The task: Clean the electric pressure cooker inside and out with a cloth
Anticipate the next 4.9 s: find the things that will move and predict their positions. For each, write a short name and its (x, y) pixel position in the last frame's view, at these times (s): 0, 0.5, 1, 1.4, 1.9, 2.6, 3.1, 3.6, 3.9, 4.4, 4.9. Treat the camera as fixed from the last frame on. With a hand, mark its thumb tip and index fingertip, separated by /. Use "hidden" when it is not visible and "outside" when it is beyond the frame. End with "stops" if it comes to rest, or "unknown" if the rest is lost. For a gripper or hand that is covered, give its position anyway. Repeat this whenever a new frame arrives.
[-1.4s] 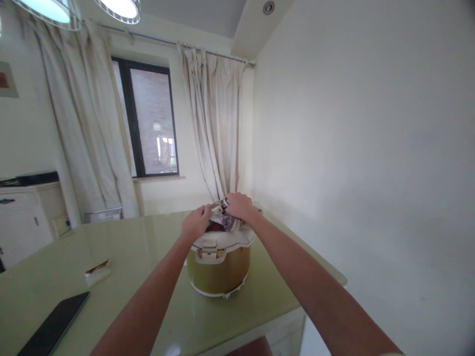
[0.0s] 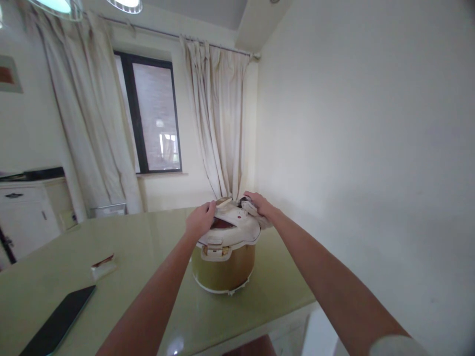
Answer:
beige patterned cloth: (252, 210) (246, 240) (235, 207) (249, 209) (259, 216) (253, 222) (260, 221) (255, 222) (246, 223) (231, 212) (254, 212)
right hand: (248, 207)/(244, 199) (240, 226)/(242, 215) (229, 201)/(234, 196) (235, 200)/(243, 197) (248, 203)/(252, 201) (248, 210)/(250, 204) (246, 205)/(251, 205) (247, 214)/(252, 206) (241, 224)/(242, 213) (228, 201)/(229, 197) (239, 202)/(244, 197)

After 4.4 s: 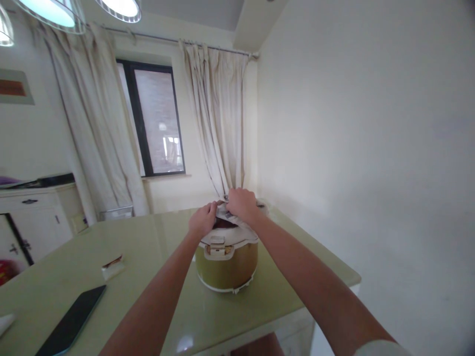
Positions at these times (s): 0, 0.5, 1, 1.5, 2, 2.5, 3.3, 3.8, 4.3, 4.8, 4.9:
beige patterned cloth: (233, 213) (257, 212) (264, 221) (235, 217) (252, 209) (264, 220) (233, 217) (225, 190) (237, 197) (220, 192) (220, 193)
left hand: (215, 203)/(217, 210) (215, 202)/(217, 210) (215, 202)/(218, 209) (215, 202)/(217, 209) (215, 202)/(217, 210) (215, 202)/(217, 210) (214, 203)/(216, 211) (213, 200)/(206, 191) (240, 210)/(238, 181) (218, 195)/(216, 194) (221, 196)/(219, 193)
right hand: (230, 201)/(230, 198) (241, 202)/(246, 197) (247, 205)/(254, 203) (235, 219)/(233, 211) (240, 199)/(245, 194) (252, 212)/(252, 208) (223, 205)/(226, 200) (218, 187)/(219, 181) (228, 182)/(228, 172) (222, 198)/(223, 194) (222, 198)/(222, 197)

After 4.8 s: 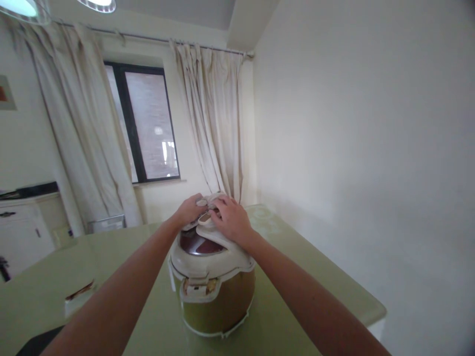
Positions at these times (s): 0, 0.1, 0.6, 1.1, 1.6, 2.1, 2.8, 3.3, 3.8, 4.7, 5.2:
beige patterned cloth: (210, 202) (209, 203) (175, 232) (181, 227) (186, 237) (207, 244) (186, 230) (181, 224) (190, 231) (215, 252) (173, 234)
left hand: (207, 206)/(206, 204) (210, 206)/(208, 203) (179, 232)/(183, 221) (196, 219)/(198, 212) (192, 237)/(194, 226) (210, 243)/(210, 240) (193, 220)/(191, 221) (186, 212)/(184, 216) unknown

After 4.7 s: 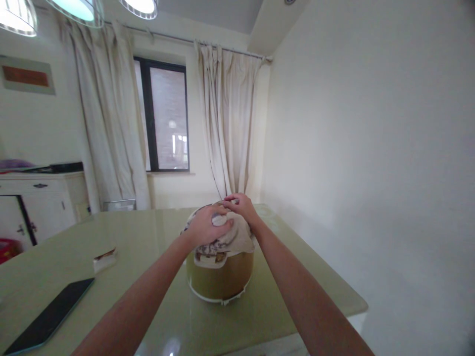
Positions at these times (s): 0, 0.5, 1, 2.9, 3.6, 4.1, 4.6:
beige patterned cloth: (224, 233) (187, 217) (178, 269) hidden (178, 237) (177, 246) (176, 263)
left hand: (231, 222)/(228, 221) (193, 202)/(191, 208) (178, 248)/(179, 254) unknown

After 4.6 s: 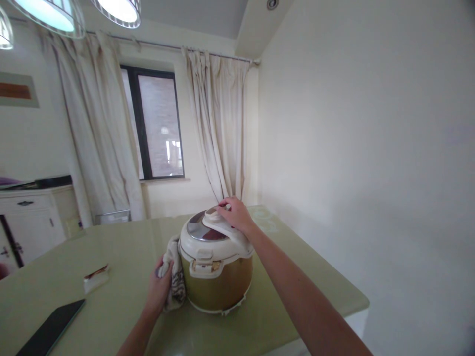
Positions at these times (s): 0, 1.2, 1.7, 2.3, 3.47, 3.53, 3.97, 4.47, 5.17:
beige patterned cloth: (173, 274) (217, 241) (229, 280) (174, 260) (215, 236) (215, 235) (185, 226) (212, 235) (190, 227)
left hand: (176, 259)/(173, 255) (228, 240)/(222, 233) (259, 301)/(256, 295) (177, 252)/(175, 248) (215, 226)/(214, 221) (214, 225)/(213, 222) (198, 214)/(193, 216) (213, 234)/(213, 225) (200, 215)/(196, 215)
right hand: (217, 208)/(219, 206) (222, 196)/(218, 204) (217, 206)/(216, 206) (214, 207)/(213, 206) (221, 196)/(216, 204) stops

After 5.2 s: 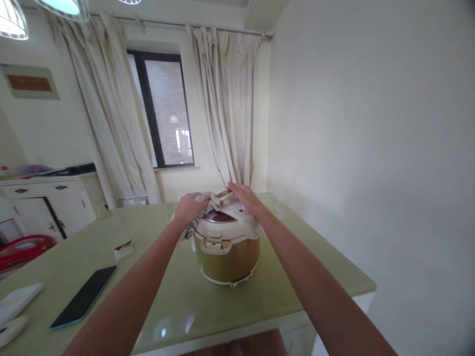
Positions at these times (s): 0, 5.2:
beige patterned cloth: (200, 211) (227, 206)
right hand: (229, 182)/(225, 191) (228, 196)/(234, 190)

